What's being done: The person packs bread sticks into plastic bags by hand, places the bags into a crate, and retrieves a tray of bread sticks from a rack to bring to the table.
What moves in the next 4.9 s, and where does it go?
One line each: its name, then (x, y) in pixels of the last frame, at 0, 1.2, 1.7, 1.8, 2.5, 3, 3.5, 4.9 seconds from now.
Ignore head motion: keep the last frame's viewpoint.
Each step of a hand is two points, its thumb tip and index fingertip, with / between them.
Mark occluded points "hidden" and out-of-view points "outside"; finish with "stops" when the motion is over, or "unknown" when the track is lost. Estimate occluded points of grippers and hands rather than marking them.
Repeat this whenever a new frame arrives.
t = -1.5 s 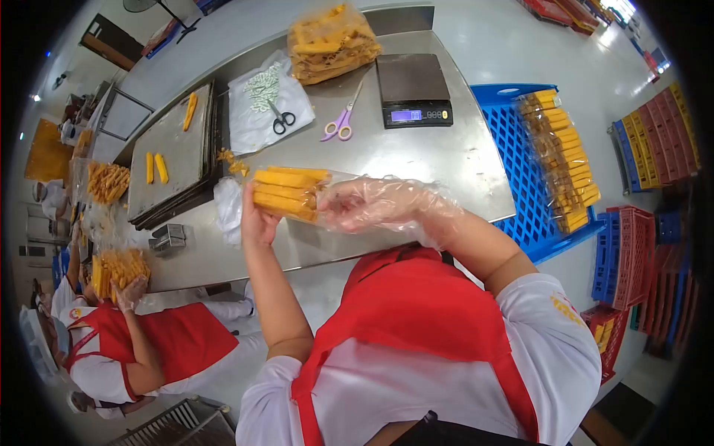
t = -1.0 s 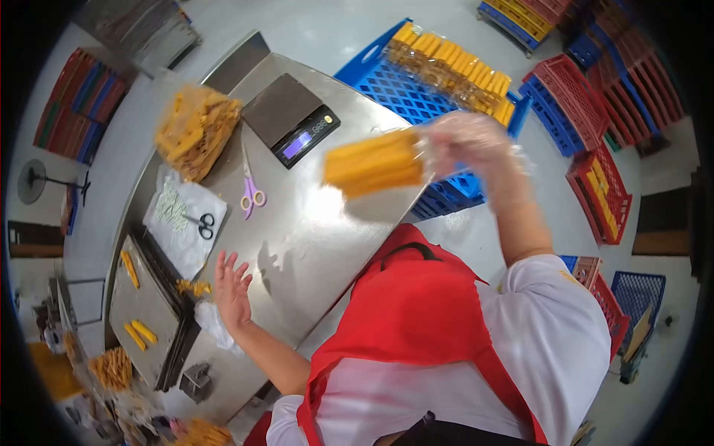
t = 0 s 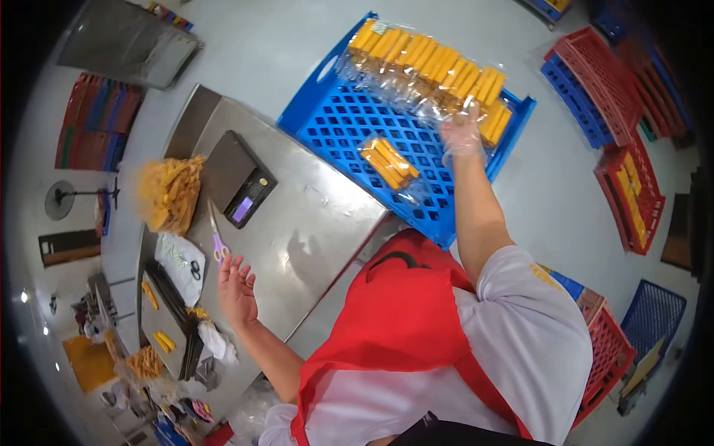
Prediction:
clear bag of bread sticks: (484, 89) (214, 168) stops
single yellow bread stick: (166, 340) (166, 340) (166, 340) (166, 340) (166, 340) (161, 339) (160, 220) (198, 166)
left hand: (231, 269)/(228, 257) (212, 368)/(213, 365) (208, 372)/(209, 369) (208, 365)/(209, 362) (217, 355)/(218, 351) (214, 358)/(216, 353) (213, 358)/(217, 351) (180, 226)/(184, 218)
right hand: (472, 108)/(460, 115) (245, 184)/(246, 185) (209, 312)/(216, 307) (196, 334)/(202, 328) (175, 348)/(175, 345) (168, 349)/(168, 345) (168, 235)/(163, 230) (198, 175)/(200, 157)

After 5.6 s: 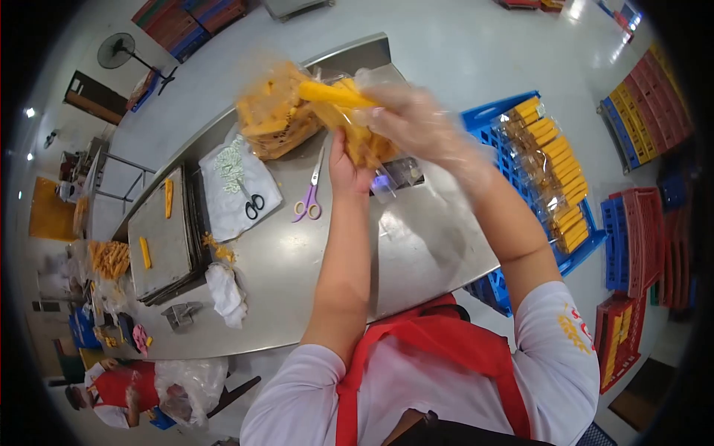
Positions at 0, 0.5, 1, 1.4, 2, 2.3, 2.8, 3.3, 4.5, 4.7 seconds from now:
clear bag of bread sticks: (359, 128) (317, 132) (292, 144) (293, 173) (306, 189) (306, 204) (325, 251) (291, 265) (294, 257) (304, 254)
single yellow bread stick: (337, 96) (398, 167) (385, 181) (392, 209) (431, 207) (433, 218) (413, 279) (368, 250) (278, 245) (291, 245)
left hand: (338, 128)/(347, 110) (290, 141)/(305, 111) (283, 170)/(302, 127) (230, 185)/(242, 142) (240, 219)/(203, 180) (215, 231)/(190, 190) (266, 301)/(260, 214) (242, 322)/(232, 240) (217, 250)/(251, 220) (231, 241)/(265, 221)
right hand: (379, 112)/(379, 94) (447, 221)/(450, 207) (431, 240)/(436, 220) (443, 257)/(447, 237) (477, 247)/(522, 223) (491, 259)/(531, 232) (468, 312)/(522, 288) (427, 273)/(441, 242) (362, 313)/(348, 269) (349, 311)/(349, 286)

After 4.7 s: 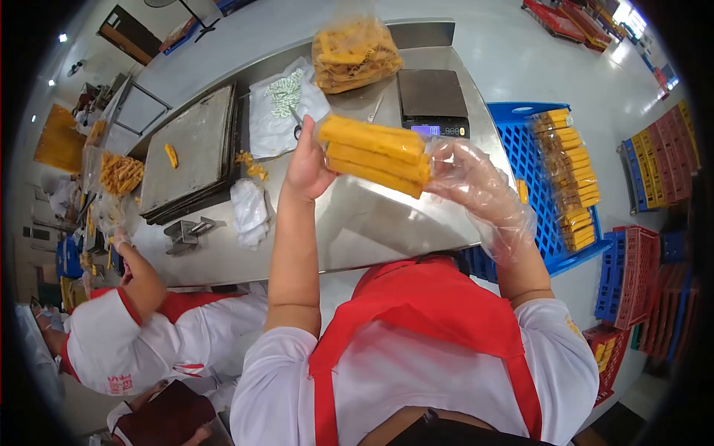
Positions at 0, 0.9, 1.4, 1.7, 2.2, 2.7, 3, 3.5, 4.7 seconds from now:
clear bag of bread sticks: (375, 154) (374, 154) (414, 174) (530, 193) (543, 201) stops
single yellow bread stick: (374, 134) (376, 135) (440, 158) (552, 183) hidden hidden hidden hidden hidden
left hand: (310, 119)/(346, 115) (331, 130)/(338, 114) (392, 141)/(404, 138) (467, 141)/(472, 143) (428, 164)/(435, 166) (275, 234)/(287, 236) (224, 247)/(227, 247) (222, 237)/(225, 238) (291, 226)/(268, 206)
right hand: (431, 189)/(436, 165) (430, 143)/(422, 150) (508, 193)/(485, 191) (591, 211)/(580, 215) (561, 220)/(556, 222) (567, 205)/(570, 214) (539, 187)/(535, 183) (483, 179)/(487, 172) (532, 221)/(532, 220)

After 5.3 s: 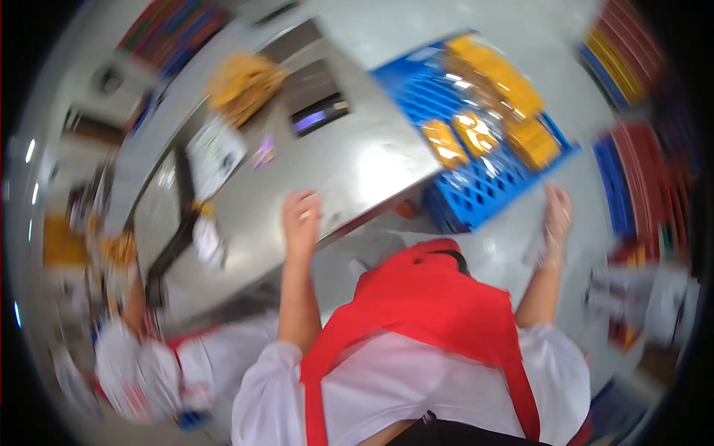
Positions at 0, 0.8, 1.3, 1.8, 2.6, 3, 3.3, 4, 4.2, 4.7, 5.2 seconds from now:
left hand: (316, 201)/(316, 211) (316, 329)/(317, 332) (360, 412)/(357, 414) (393, 411)/(394, 415) (333, 381)/(342, 385) (362, 389)/(360, 391) (368, 393)/(373, 396) (366, 394)/(367, 396) stops
right hand: (549, 184)/(545, 188) (423, 178)/(419, 177) (304, 300)/(304, 293) (249, 341)/(249, 330) (316, 244)/(321, 243) (311, 243)/(315, 242) (294, 256)/(299, 254) (296, 257)/(303, 254) (293, 256)/(300, 254) (297, 253)/(304, 251) (299, 258)/(304, 255)

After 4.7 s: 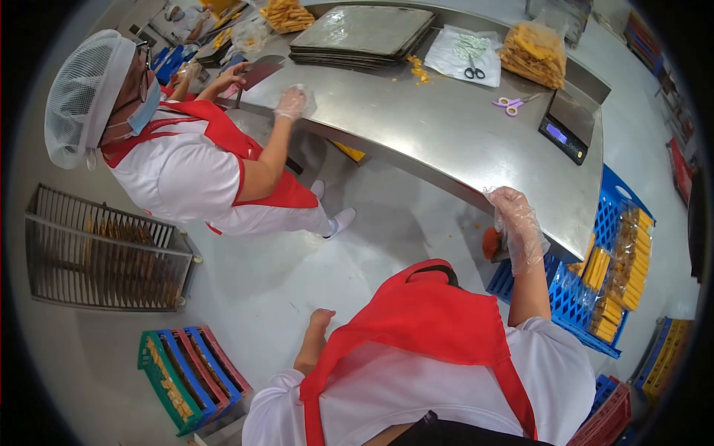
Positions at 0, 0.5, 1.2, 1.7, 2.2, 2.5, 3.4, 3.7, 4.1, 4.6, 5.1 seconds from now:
left hand: (336, 314)/(331, 312) (336, 316)/(332, 318) (337, 315)/(335, 322) (338, 323)/(328, 322) (329, 318)/(324, 319) (326, 313)/(325, 316) (331, 305)/(331, 308) (310, 265)/(312, 271) (285, 270)/(290, 276) (229, 250)/(232, 254) (242, 295)/(249, 301)
right hand: (493, 197)/(492, 200) (491, 201)/(489, 203) (495, 199)/(491, 195) (469, 192)/(470, 195) (425, 183)/(427, 186) (410, 184)/(412, 188) (336, 137)/(337, 140) (305, 133)/(309, 136) (255, 155)/(258, 156) (195, 159)/(197, 160) (155, 179)/(155, 184)

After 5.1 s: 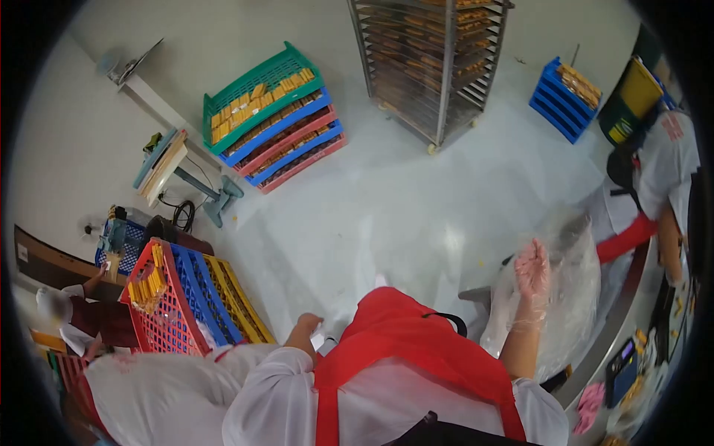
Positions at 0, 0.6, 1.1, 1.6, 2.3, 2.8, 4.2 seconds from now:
metal tray of bread sticks: outside outside outside outside outside outside (553, 58)
left hand: (324, 320)/(318, 322) (361, 149)/(356, 149) (488, 46)/(482, 42) outside outside outside (512, 13)/(521, 8)
right hand: (545, 250)/(535, 239) (535, 156)/(529, 152) (583, 132)/(577, 127) (587, 115)/(582, 111) (591, 104)/(588, 101) (601, 117)/(597, 115) (587, 71)/(584, 67)

